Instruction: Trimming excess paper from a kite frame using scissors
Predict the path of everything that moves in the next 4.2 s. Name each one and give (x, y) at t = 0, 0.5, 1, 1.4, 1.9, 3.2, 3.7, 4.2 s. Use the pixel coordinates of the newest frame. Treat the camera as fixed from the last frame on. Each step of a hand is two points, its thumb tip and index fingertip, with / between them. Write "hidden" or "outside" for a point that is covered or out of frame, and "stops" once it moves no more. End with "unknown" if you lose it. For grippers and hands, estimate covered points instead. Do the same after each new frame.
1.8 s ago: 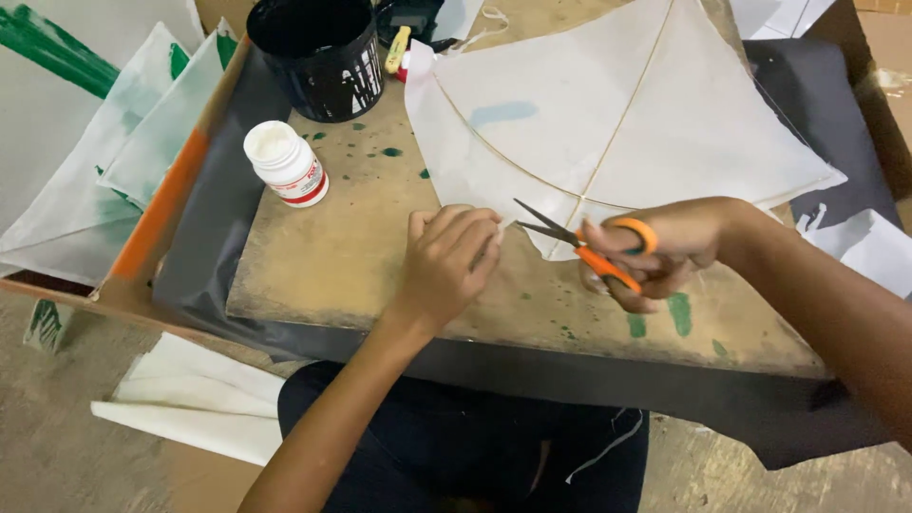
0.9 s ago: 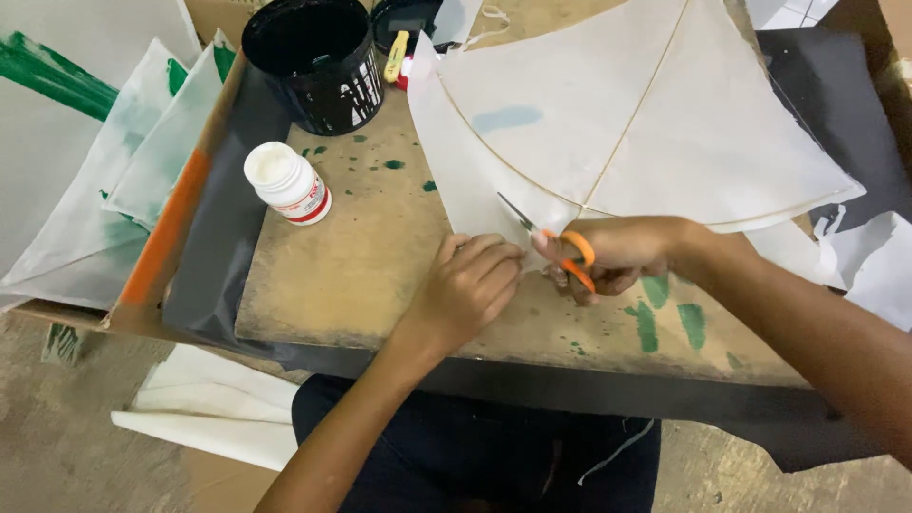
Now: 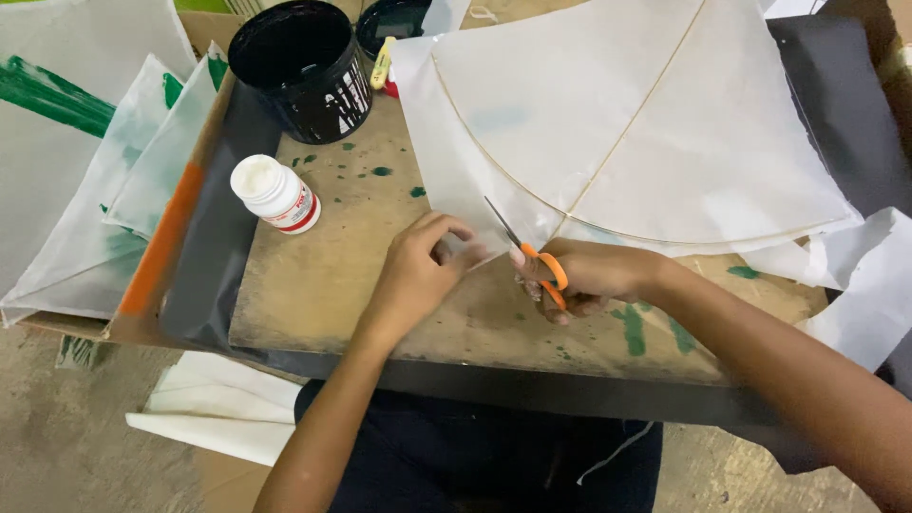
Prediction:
orange-handled scissors: (530, 254) (518, 241) (524, 232) (521, 234) (515, 234) (509, 241) stops
white paper kite with bamboo frame: (627, 128) (643, 145) (635, 134) (619, 130) (615, 129) stops
left hand: (490, 249)/(470, 240) (467, 195)/(435, 209) (471, 201)/(429, 134) (463, 205)/(453, 146) (465, 215)/(472, 174) (460, 223)/(469, 214) (460, 231)/(467, 223) (461, 232)/(467, 223)
right hand: (497, 260)/(537, 302) (488, 243)/(524, 291) (495, 233)/(531, 289) (496, 218)/(524, 284) (495, 216)/(521, 283) (485, 261)/(522, 295) (481, 254)/(519, 292) (485, 271)/(524, 296)

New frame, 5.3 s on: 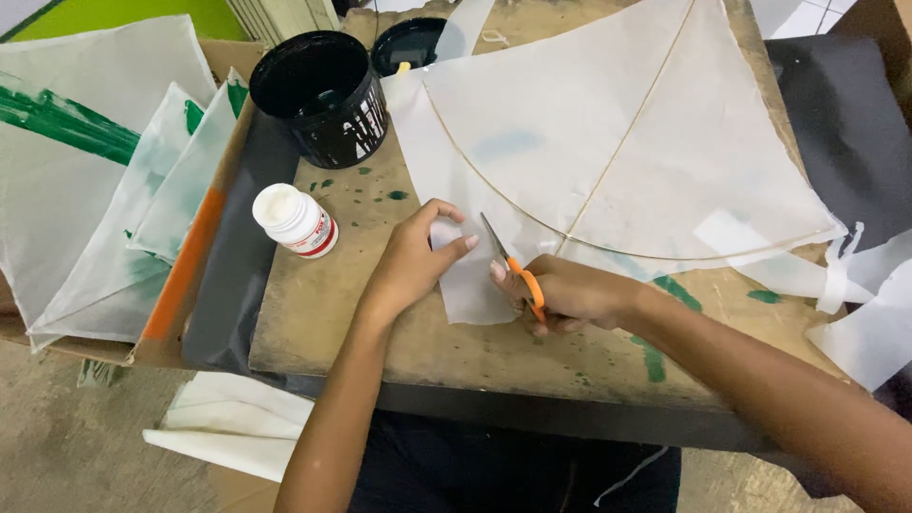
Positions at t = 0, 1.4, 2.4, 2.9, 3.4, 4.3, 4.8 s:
orange-handled scissors: (514, 266) (509, 269) (511, 267) (510, 268) (506, 261) (497, 254) (499, 253)
white paper kite with bamboo frame: (613, 157) (610, 154) (609, 154) (604, 153) (603, 152) (586, 142) (586, 139)
left hand: (471, 243)/(462, 222) (468, 253)/(455, 242) (468, 257)/(456, 244) (467, 260)/(455, 246) (468, 262)/(456, 246) (448, 231)/(445, 222) (444, 230)/(440, 221)
right hand: (486, 279)/(517, 317) (492, 289)/(519, 318) (488, 289)/(524, 319) (483, 292)/(521, 320) (480, 270)/(515, 310) (477, 273)/(520, 302) (477, 276)/(512, 299)

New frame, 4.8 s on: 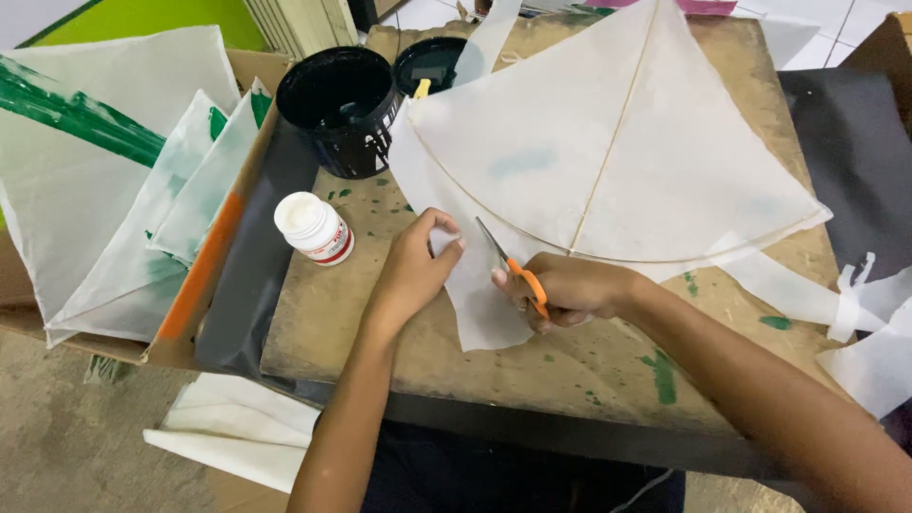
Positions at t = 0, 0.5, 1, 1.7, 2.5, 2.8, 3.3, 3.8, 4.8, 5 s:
orange-handled scissors: (514, 266) (513, 269) (512, 270) (498, 265) (514, 272) (580, 255) (606, 233) (577, 283) (578, 301) (581, 297)
white paper kite with bamboo frame: (604, 160) (602, 166) (601, 165) (596, 162) (604, 170) (604, 182) (629, 190) (646, 197) stops
left hand: (460, 242)/(457, 233) (465, 255)/(460, 244) (467, 257)/(458, 245) (463, 259)/(455, 248) (459, 250)/(455, 238) (461, 252)/(459, 240) (480, 274)/(486, 256) (492, 274)/(484, 256) (487, 284)/(481, 257) (485, 286)/(478, 255)
right hand: (492, 289)/(526, 313) (488, 288)/(526, 314) (484, 292)/(528, 315) (479, 288)/(512, 310) (503, 297)/(544, 318) (576, 257)/(604, 304) (623, 215)/(634, 277) (579, 260)/(598, 337) (567, 297)/(619, 354) (570, 290)/(616, 345)

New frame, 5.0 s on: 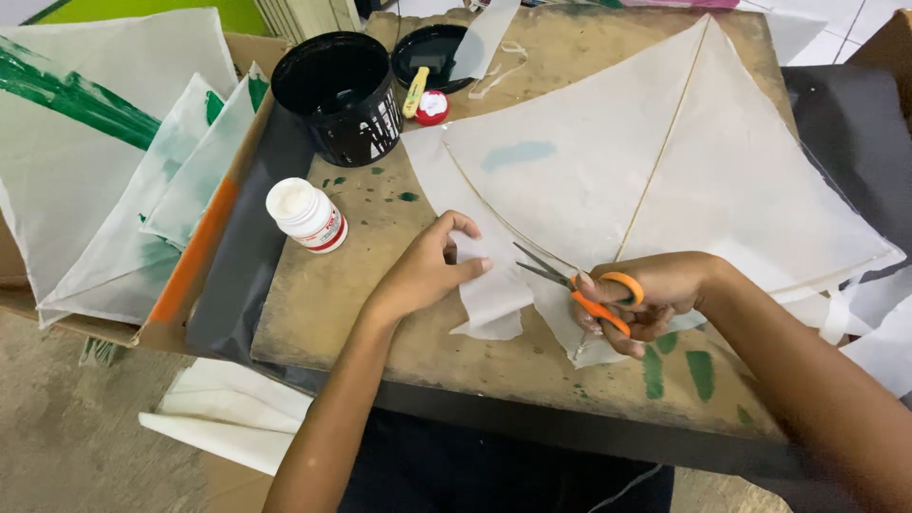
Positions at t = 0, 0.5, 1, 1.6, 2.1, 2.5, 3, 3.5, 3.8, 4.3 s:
orange-handled scissors: (576, 284) (553, 271) (537, 263) (530, 263) (530, 263) (530, 265) (530, 264) (531, 266) (529, 264) (524, 263)
left hand: (481, 271)/(475, 240) (478, 267)/(479, 243) (487, 266)/(480, 248) (487, 265)/(477, 247) (488, 268)/(478, 249) (486, 269)/(477, 252) (486, 268)/(475, 249) (485, 264)/(477, 247) (480, 231)/(479, 219) (472, 240)/(474, 233)
right hand: (565, 275)/(610, 332) (531, 258)/(563, 312) (516, 253)/(539, 308) (510, 268)/(545, 311) (510, 271)/(544, 314) (508, 277)/(544, 315) (507, 276)/(544, 314) (509, 290)/(549, 317) (507, 286)/(544, 313) (502, 282)/(540, 313)

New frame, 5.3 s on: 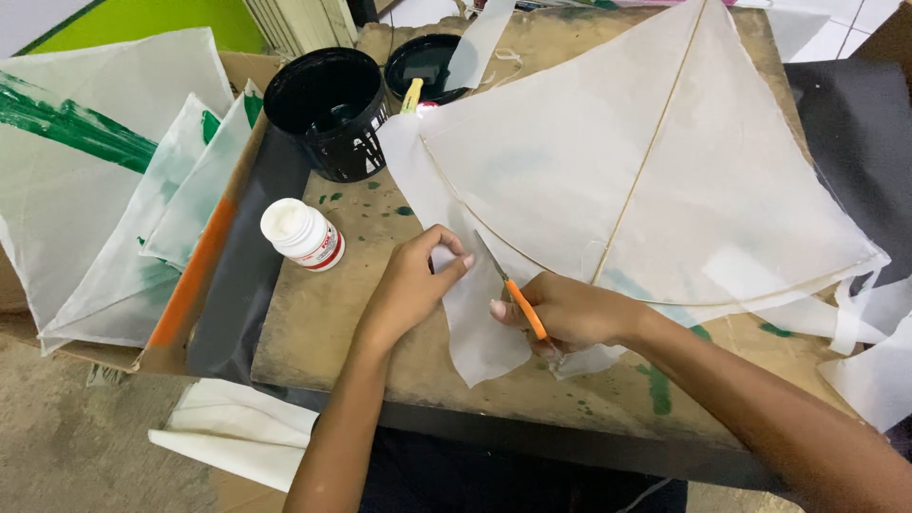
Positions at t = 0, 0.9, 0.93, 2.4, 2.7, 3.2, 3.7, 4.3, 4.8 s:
orange-handled scissors: (512, 286) (506, 279) (507, 279) (497, 274) (491, 267) (536, 279) (537, 282) (527, 282) (526, 282)
white paper kite with bamboo frame: (630, 192) (624, 186) (625, 186) (607, 180) (596, 185) (650, 198) (668, 200) (649, 198) (654, 197)
left hand: (467, 268)/(462, 258) (468, 262)/(456, 247) (467, 257)/(454, 243) (453, 264)/(447, 249) (453, 259)/(444, 244) (465, 237)/(440, 209) (492, 246)/(480, 201) (480, 263)/(470, 235) (483, 264)/(471, 255)
right hand: (487, 311)/(531, 340) (483, 308)/(531, 326) (483, 307)/(532, 326) (482, 299)/(519, 320) (479, 293)/(515, 316) (514, 297)/(552, 334) (511, 293)/(550, 334) (498, 301)/(543, 334) (501, 304)/(543, 336)

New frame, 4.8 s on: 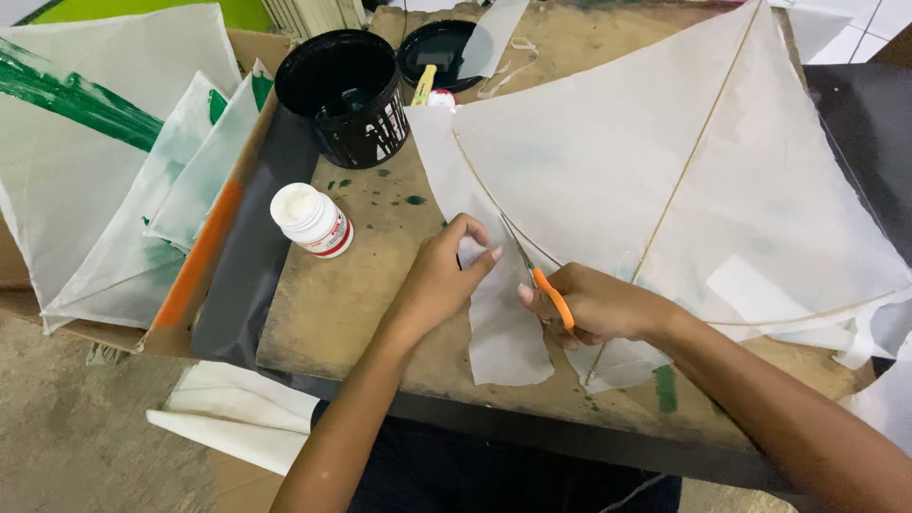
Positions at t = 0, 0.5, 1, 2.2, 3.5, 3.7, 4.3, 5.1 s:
orange-handled scissors: (539, 276) (538, 280) (530, 273) (512, 264) (501, 265) (500, 267) (511, 274) (609, 229)
white paper kite with bamboo frame: (673, 195) (674, 195) (652, 188) (631, 182) (625, 181) (622, 183) (604, 186) (678, 206)
left hand: (495, 256)/(483, 247) (493, 259)/(483, 248) (488, 247)/(471, 235) (457, 263)/(451, 251) (458, 267)/(452, 262) (460, 264)/(453, 260) (454, 255)/(436, 234) (475, 257)/(470, 202)
right hand: (513, 297)/(554, 331) (512, 307)/(555, 331) (518, 304)/(552, 321) (496, 283)/(535, 309) (490, 299)/(526, 306) (494, 303)/(524, 308) (502, 311)/(550, 313) (593, 244)/(577, 266)

